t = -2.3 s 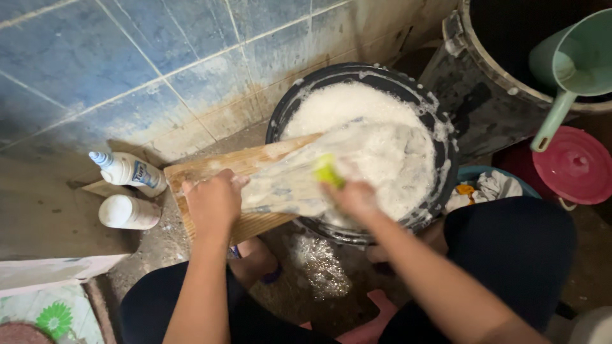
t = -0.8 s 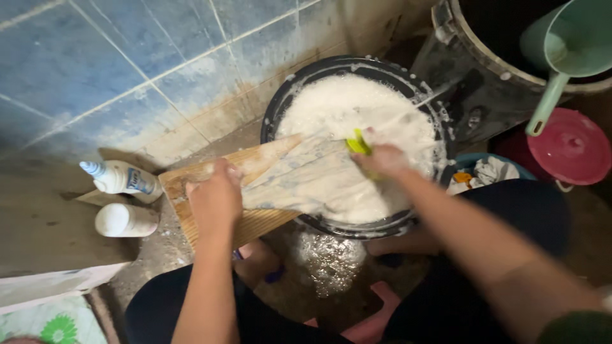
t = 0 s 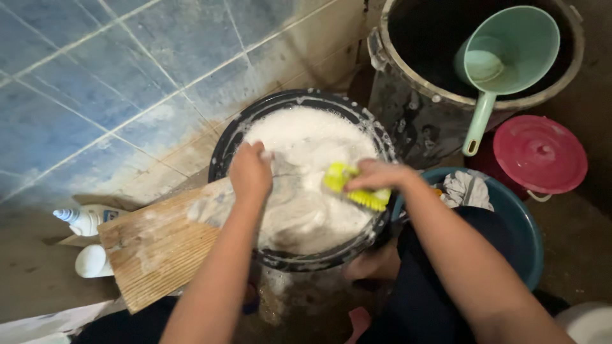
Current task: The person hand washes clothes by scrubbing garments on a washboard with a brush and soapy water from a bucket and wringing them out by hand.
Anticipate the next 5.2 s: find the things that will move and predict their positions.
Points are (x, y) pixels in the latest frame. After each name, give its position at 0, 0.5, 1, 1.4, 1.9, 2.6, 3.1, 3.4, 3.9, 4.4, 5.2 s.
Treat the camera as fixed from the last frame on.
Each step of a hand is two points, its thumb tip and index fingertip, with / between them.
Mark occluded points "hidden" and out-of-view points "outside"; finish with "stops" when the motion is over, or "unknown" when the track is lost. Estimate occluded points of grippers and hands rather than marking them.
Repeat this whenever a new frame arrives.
yellow scrub brush: (356, 186) (507, 99) (337, 234) (322, 155) (435, 63) (366, 71) (365, 67) (337, 160) (288, 192) (230, 232) (250, 194)
white garment with blue trim: (292, 196) (340, 124) (258, 174) (275, 176) (294, 123) (248, 168) (258, 185) (248, 208) (239, 215) (224, 217) (221, 226)
left hand: (266, 156)/(264, 154) (191, 17)/(190, 23) (122, 150)/(131, 150) (213, 170)/(223, 167) (56, 133)/(76, 127) (60, 197)/(80, 176) (107, 240)/(126, 230) (134, 218)/(116, 211) (206, 252)/(208, 243) (187, 289)/(192, 289) (191, 288)/(191, 287)
right hand: (351, 192)/(368, 186) (456, 66)/(419, 68) (326, 239)/(328, 232) (313, 147)/(316, 150) (464, 48)/(438, 35) (383, 53)/(359, 49) (375, 52)/(356, 49) (337, 172)/(343, 164) (350, 241)/(355, 228) (233, 261)/(213, 223) (243, 215)/(251, 184)

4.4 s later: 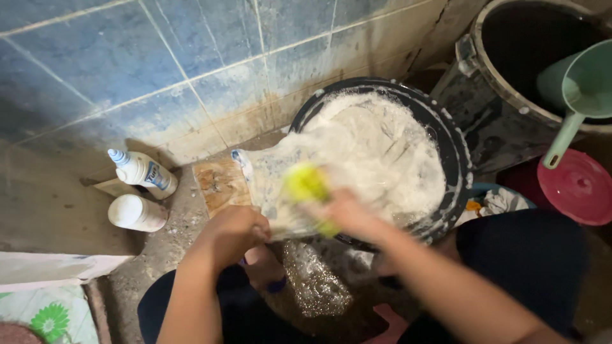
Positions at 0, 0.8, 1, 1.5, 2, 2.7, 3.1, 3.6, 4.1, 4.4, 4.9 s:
yellow scrub brush: (310, 193) (326, 163) (354, 148) (333, 154) (309, 160) (355, 181) (333, 193) (420, 210) (398, 166) (294, 168) (300, 183)
white garment with blue trim: (311, 177) (307, 184) (313, 184) (309, 188) (309, 188) (321, 184) (321, 174) (330, 175) (330, 177) (305, 192) (301, 195)
left hand: (263, 239)/(266, 241) (272, 238)/(271, 237) (274, 236)/(273, 237) (276, 233)/(274, 234) (276, 236)/(274, 236) (277, 237)/(277, 236) (280, 232)/(280, 233) (277, 164)/(258, 169) (271, 159)/(267, 166) (246, 174)/(244, 171) (244, 172)/(243, 170)
right hand: (309, 222)/(293, 181) (319, 181)/(327, 153) (342, 158)/(358, 139) (328, 172)/(337, 148) (317, 168)/(325, 147) (344, 198)/(354, 175) (333, 202)/(342, 182) (409, 224)/(401, 208) (384, 170)/(380, 149) (303, 187)/(311, 155) (305, 189)/(327, 157)

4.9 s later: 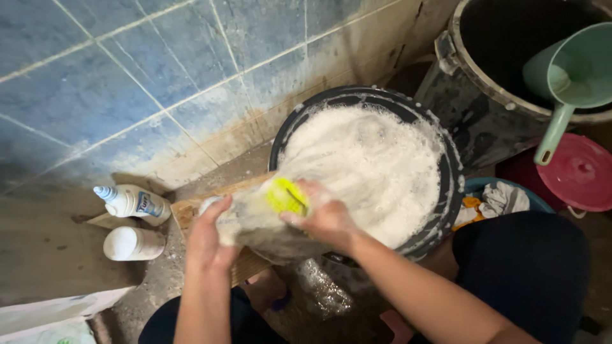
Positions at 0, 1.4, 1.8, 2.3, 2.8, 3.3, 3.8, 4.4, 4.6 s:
yellow scrub brush: (287, 198) (557, 44) (445, 170) (361, 185) (262, 203) (287, 182) (296, 170) (245, 217) (318, 152)
white garment with blue trim: (287, 212) (397, 55) (336, 181) (313, 190) (313, 181) (300, 197) (294, 199) (307, 190) (293, 202)
left hand: (225, 197)/(225, 194) outside (257, 220)/(243, 219) (257, 197)/(246, 196) (246, 223)/(227, 213) (233, 232)/(212, 228) (230, 226)/(208, 225) (234, 232)/(215, 227) (233, 229)/(215, 226)
right hand: (292, 203)/(311, 167) (594, 45)/(556, 29) (441, 177)/(436, 161) (372, 222)/(373, 220) (273, 218)/(272, 184) (291, 201)/(304, 169) (295, 190)/(313, 159) (281, 209)/(283, 176) (303, 174)/(318, 147)

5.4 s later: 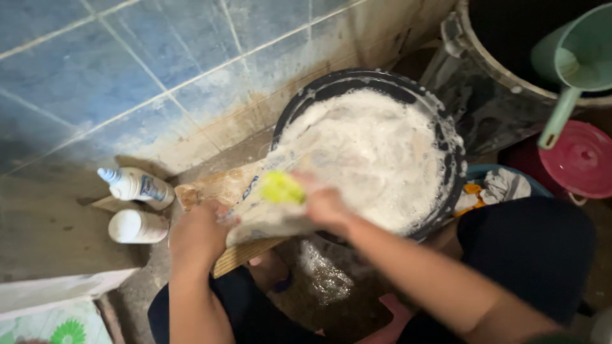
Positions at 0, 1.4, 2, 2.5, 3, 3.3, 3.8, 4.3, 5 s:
yellow scrub brush: (282, 188) (398, 188) (408, 135) (255, 208) (279, 190) (352, 148) (351, 152) (352, 156) (399, 171)
white garment with blue trim: (301, 186) (314, 197) (317, 190) (316, 185) (306, 189) (299, 197) (304, 194) (301, 194) (313, 195)
left hand: (238, 219)/(223, 213) (244, 216)/(219, 191) (246, 218)/(224, 190) (236, 231)/(213, 199) (227, 229)/(208, 203) (224, 229)/(205, 208) (224, 223)/(205, 208) (226, 222)/(210, 211) (244, 179)/(232, 180)
right hand: (301, 198)/(292, 167) (398, 193)/(397, 186) (402, 152)/(418, 130) (271, 227)/(262, 196) (296, 202)/(305, 166) (333, 158)/(356, 133) (325, 164)/(346, 139) (341, 174)/(363, 148) (394, 174)/(385, 159)

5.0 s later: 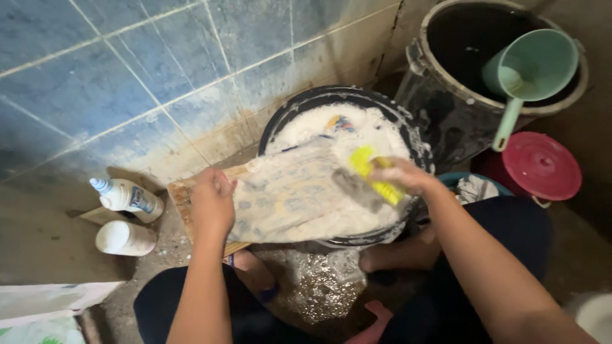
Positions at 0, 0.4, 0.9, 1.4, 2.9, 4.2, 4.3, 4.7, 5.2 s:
yellow scrub brush: (376, 176) (375, 179) (404, 170) (388, 146) (286, 192) (364, 185) (359, 199) (356, 201) (355, 210)
white garment with blue trim: (298, 196) (299, 192) (303, 199) (314, 203) (301, 210) (306, 206) (308, 210) (309, 208) (300, 205)
left hand: (236, 182)/(225, 184) (240, 178)/(230, 171) (234, 218)/(217, 201) (314, 199)/(293, 166) (263, 246)/(258, 238) (293, 210)/(282, 198) (302, 196)/(289, 178) (306, 189)/(294, 170) (292, 180)/(293, 176)
right hand: (371, 178)/(364, 167) (370, 183)/(370, 166) (397, 178)/(399, 162) (391, 145)/(394, 148) (293, 195)/(297, 174) (358, 181)/(364, 176) (353, 198)/(362, 182) (357, 215)/(357, 188) (356, 218)/(346, 186)

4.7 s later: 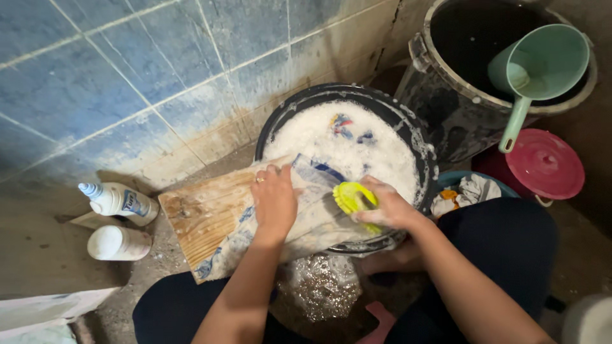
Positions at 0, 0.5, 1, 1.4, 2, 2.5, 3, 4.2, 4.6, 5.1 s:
yellow scrub brush: (356, 204) (355, 212) (305, 184) (363, 171) (374, 153) (388, 124) (254, 204) (380, 144) (318, 135) (361, 161)
white garment with blue trim: (306, 212) (297, 210) (267, 218) (285, 213) (288, 208) (296, 201) (286, 196) (302, 195) (254, 202) (261, 201)
left hand: (303, 192)/(291, 172) (288, 186)/(289, 181) (222, 220)/(209, 212) (215, 227)/(199, 222) (224, 215)/(207, 208) (217, 205)/(204, 198) (206, 215)/(185, 207) (252, 207)/(252, 193) (149, 189)/(127, 176) (158, 206)/(135, 192)
right hand: (357, 218)/(356, 189) (356, 222)/(345, 187) (293, 198)/(300, 179) (345, 174)/(358, 157) (367, 164)/(383, 143) (378, 127)/(383, 120) (261, 221)/(266, 184) (371, 147)/(383, 138) (306, 150)/(331, 128) (346, 156)/(357, 146)

